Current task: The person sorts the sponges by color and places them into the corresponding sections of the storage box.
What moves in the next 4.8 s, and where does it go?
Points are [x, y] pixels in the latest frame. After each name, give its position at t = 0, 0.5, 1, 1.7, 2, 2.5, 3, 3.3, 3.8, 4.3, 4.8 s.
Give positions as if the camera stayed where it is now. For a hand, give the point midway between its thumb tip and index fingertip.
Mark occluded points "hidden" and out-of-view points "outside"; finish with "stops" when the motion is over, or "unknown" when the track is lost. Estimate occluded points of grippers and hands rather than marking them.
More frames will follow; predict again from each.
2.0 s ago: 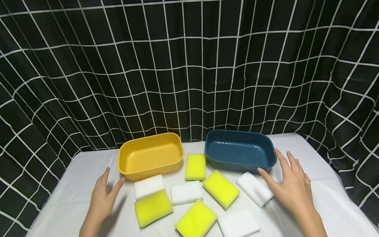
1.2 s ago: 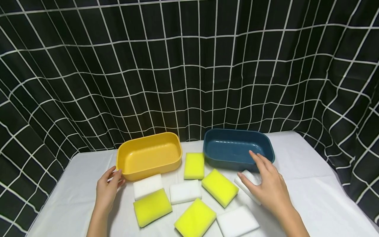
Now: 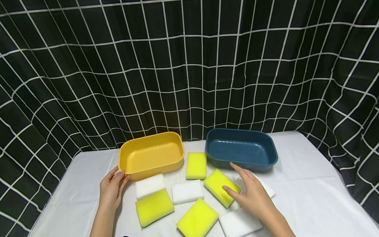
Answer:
yellow sponge: [221, 188] [221, 188] [221, 188] [222, 187] [221, 185] [219, 182] [211, 176] [205, 171] [195, 162] [183, 153] [173, 149]
right hand: [232, 169] [227, 175] [226, 180] [228, 180] [228, 179] [225, 176] [218, 171] [214, 166] [206, 159] [194, 151] [185, 146]

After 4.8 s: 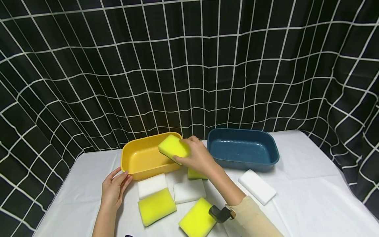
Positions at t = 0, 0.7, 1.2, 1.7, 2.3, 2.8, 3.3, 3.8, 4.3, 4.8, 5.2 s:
yellow sponge: [175, 149] [167, 144] [164, 142] [166, 152] stops
right hand: [187, 146] [180, 143] [178, 140] [178, 140] [182, 144] [187, 149] [190, 158] [196, 168] [203, 182] [206, 193] [207, 198]

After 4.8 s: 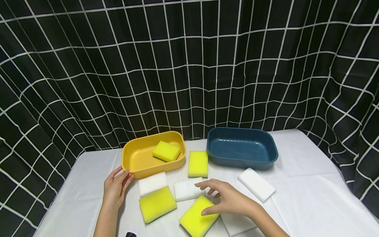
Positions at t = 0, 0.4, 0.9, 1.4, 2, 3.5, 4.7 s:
yellow sponge: [199, 217] [199, 217] [199, 218] [199, 218] [200, 215] [196, 202] [172, 170]
right hand: [206, 191] [207, 196] [209, 203] [212, 203] [213, 200] [211, 189] [190, 165]

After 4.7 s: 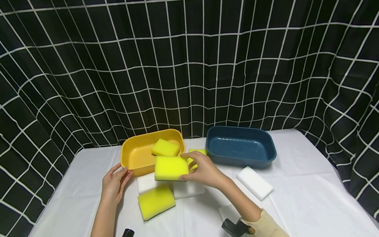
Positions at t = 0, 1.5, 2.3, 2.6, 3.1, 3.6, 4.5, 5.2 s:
yellow sponge: [172, 168] [150, 148] [149, 157] stops
right hand: [190, 163] [168, 145] [167, 144] [167, 147] [168, 151] [167, 160] [170, 179] [172, 188]

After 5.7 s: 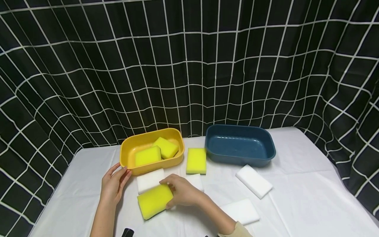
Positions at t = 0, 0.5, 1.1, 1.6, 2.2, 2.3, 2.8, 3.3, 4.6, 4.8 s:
yellow sponge: [156, 201] [156, 200] [157, 196] [157, 191] [156, 182] [155, 180] [154, 170] [154, 159] [161, 137] [162, 137]
right hand: [174, 188] [174, 187] [176, 183] [176, 179] [175, 171] [175, 169] [173, 162] [173, 153] [179, 135] [179, 135]

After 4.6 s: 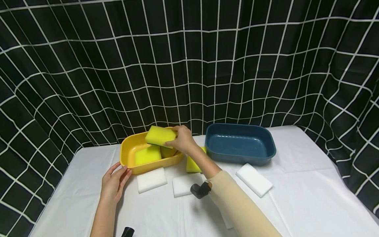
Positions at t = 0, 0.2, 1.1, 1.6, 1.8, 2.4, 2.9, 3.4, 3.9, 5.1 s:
right hand: [179, 134] [179, 134] [181, 136] [183, 137] [183, 138] [181, 140] [181, 139] [180, 140] [179, 142] [187, 144]

